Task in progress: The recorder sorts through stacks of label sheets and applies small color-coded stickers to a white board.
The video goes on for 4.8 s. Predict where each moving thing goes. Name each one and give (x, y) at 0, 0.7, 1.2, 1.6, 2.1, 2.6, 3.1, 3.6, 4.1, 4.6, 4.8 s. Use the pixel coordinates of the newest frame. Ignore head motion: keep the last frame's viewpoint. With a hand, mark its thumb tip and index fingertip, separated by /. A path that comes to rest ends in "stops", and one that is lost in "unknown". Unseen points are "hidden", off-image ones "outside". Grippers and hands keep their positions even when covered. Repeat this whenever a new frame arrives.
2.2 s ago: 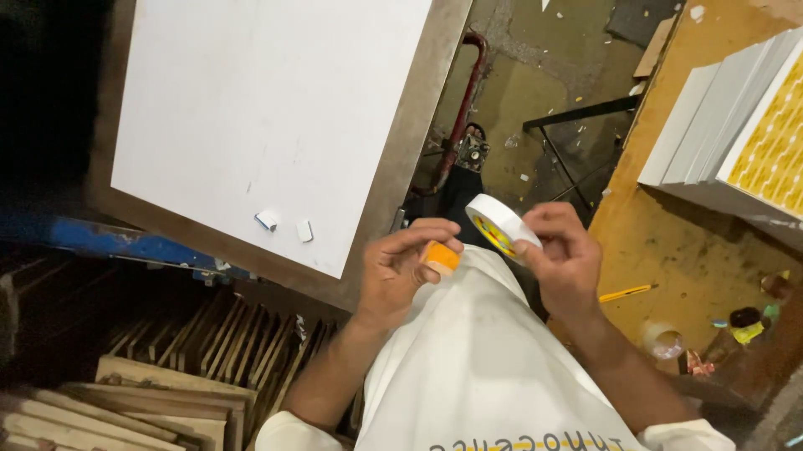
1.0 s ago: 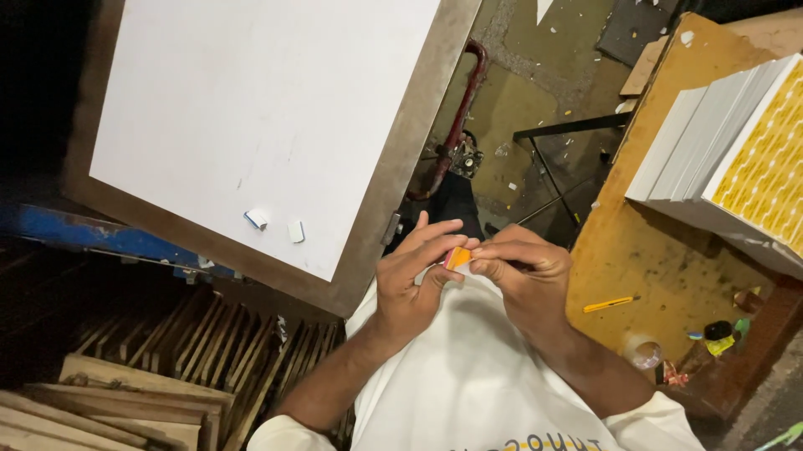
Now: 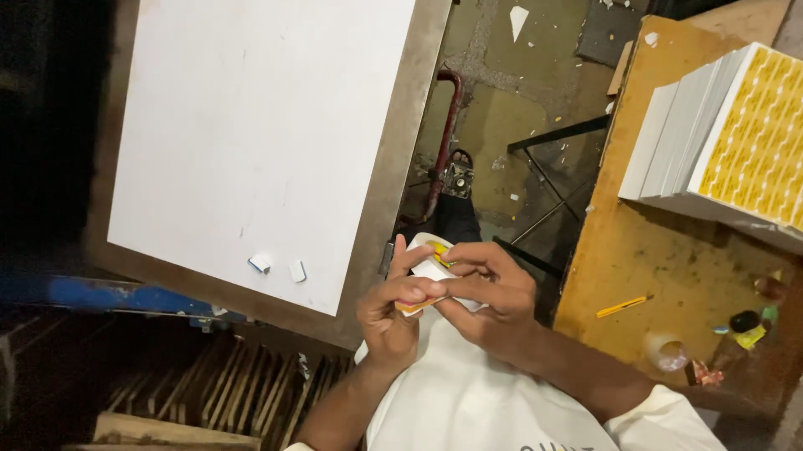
white tape roll with yellow core: (433, 254) (459, 245) (476, 210) (624, 227) (652, 213) (643, 208) (625, 270) stops
small orange and red block: (418, 302) (418, 301) (380, 253) (393, 215) (366, 214) (362, 223) (366, 220) (417, 248) (438, 269) (440, 259) (438, 262)
left hand: (417, 307)/(422, 296) (431, 308)/(419, 296) (370, 256)/(377, 234) (401, 227)/(388, 204) (367, 233)/(346, 205) (372, 231)/(355, 214) (373, 222)/(355, 218) (420, 258)/(410, 235) (445, 279)/(430, 253) stops
right hand: (435, 294)/(438, 279) (449, 300)/(448, 290) (481, 268)/(490, 264) (619, 238)/(639, 229) (619, 236)/(645, 212) (610, 235)/(633, 208) (573, 228)/(596, 199) (464, 242)/(462, 226) (453, 270)/(449, 260) (453, 259)/(450, 250) (460, 262)/(450, 251)

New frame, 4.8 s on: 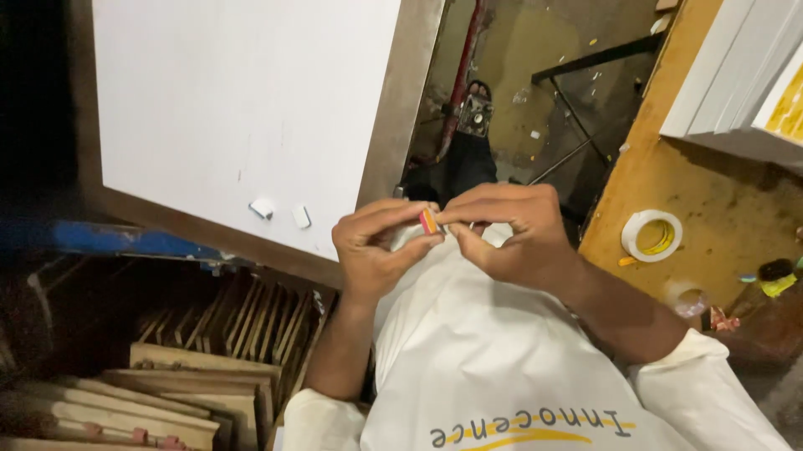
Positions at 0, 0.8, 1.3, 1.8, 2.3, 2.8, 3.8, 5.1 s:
small orange and red block: (429, 222) (438, 223) (440, 239) (419, 213) (244, 152) (248, 136) stops
small blue and grey block: (261, 208) (261, 208) (261, 208) (261, 208) (261, 208) (310, 220) (444, 251) (389, 268)
white tape backing scrap: hidden hidden (352, 240) (244, 209) stops
left hand: (439, 237)/(426, 204) (443, 238)/(434, 205) (434, 234)/(442, 214) (421, 223)/(422, 195) (254, 160)/(232, 151) (294, 159)/(289, 152) (455, 235)/(449, 201) (464, 207)/(458, 183)
right hand: (454, 227)/(443, 213) (462, 216)/(461, 209) (442, 268)/(435, 206) (424, 239)/(416, 196) (438, 239)/(419, 194) (426, 233)/(411, 192) (455, 227)/(461, 219) (474, 210)/(477, 204)

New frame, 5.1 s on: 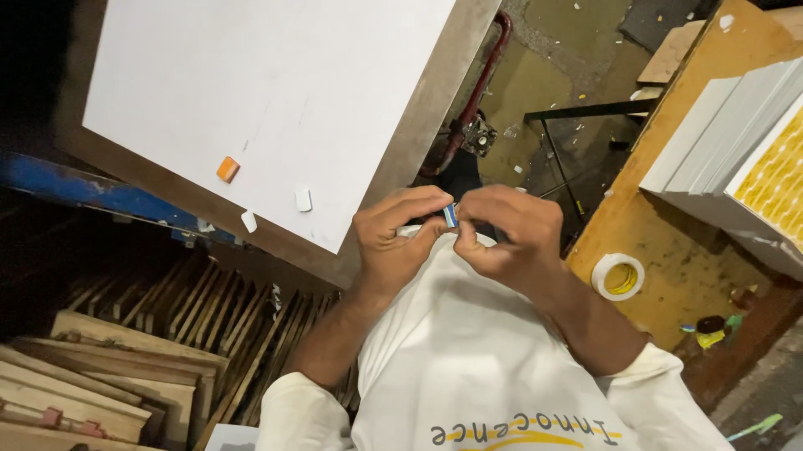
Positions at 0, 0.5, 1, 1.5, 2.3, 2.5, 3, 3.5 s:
small orange and red block: (227, 168) (227, 168) (227, 168) (237, 180) (254, 201) (236, 100) (210, 55) (194, 45)
small blue and grey block: (450, 215) (394, 212) (246, 228) (160, 221) outside stops
white tape backing scrap: hidden (427, 178) (174, 387) (174, 387) (174, 387) (174, 387) hidden hidden
left hand: (452, 217)/(445, 195) (434, 228)/(422, 202) (331, 206)/(331, 198) (302, 244)/(272, 226) (253, 197)/(218, 192) (233, 99)/(208, 97) (214, 60)/(184, 55) (201, 52)/(175, 49)
right hand: (462, 217)/(466, 210) (479, 211)/(484, 188) (387, 209)/(382, 176) (323, 155)/(292, 127) (245, 149)/(202, 115) (309, 181)/(290, 159) (423, 275)/(410, 263) (428, 262)/(409, 253)

